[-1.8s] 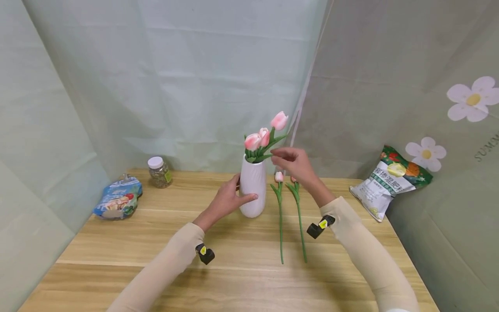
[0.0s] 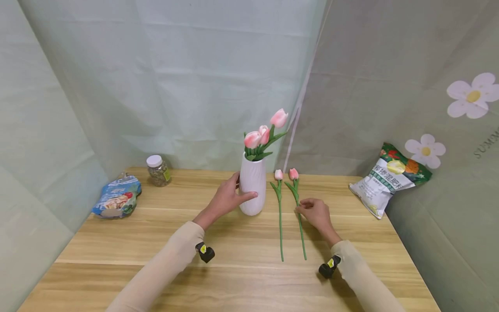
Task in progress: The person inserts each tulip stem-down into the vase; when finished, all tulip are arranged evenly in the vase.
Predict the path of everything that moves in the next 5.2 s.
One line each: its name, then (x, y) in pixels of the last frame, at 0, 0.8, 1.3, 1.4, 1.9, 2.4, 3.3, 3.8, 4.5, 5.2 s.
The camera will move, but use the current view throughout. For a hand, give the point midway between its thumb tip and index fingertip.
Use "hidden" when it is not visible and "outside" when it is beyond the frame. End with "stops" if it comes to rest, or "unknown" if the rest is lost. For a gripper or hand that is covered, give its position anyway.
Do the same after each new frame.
pink tulip with green stem: (298, 206) (300, 206) (303, 204) (304, 202) (309, 187) (314, 168) (334, 118) (347, 102) (341, 101) (309, 119)
right hand: (290, 206) (292, 208) (295, 205) (296, 204) (300, 191) (303, 176) (309, 133) (315, 114) (309, 113) (283, 133)

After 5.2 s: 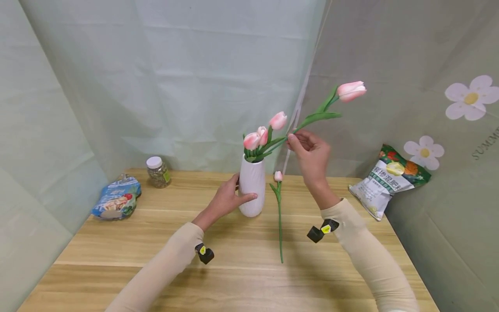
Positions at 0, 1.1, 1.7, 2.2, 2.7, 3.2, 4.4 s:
pink tulip with green stem: (308, 120) (277, 133) (277, 131) (268, 138) stops
right hand: (282, 134) (256, 152) (266, 142) (256, 154) (261, 158) (272, 181) (272, 207)

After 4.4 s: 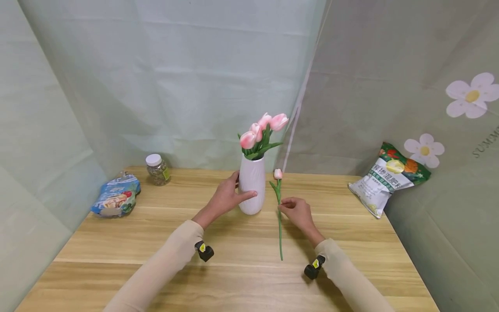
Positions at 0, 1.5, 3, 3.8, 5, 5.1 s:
pale pink tulip with green stem: (279, 206) (284, 210) (304, 173) (312, 148) (341, 102) (340, 98)
right hand: (271, 205) (276, 211) (294, 181) (299, 164) (307, 124) (306, 121)

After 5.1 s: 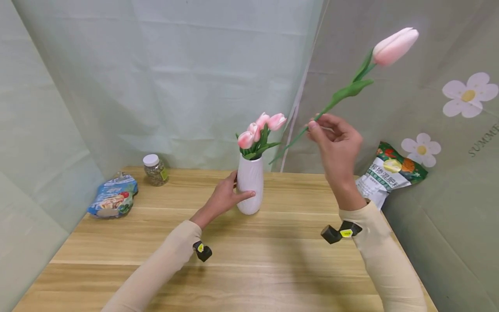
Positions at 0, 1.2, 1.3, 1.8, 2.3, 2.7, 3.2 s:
pale pink tulip with green stem: (338, 98) (301, 112) (296, 117) (289, 129) (279, 134) (271, 138) (265, 143)
right hand: (304, 120) (273, 133) (270, 137) (261, 146) (256, 154) (256, 150) (251, 156)

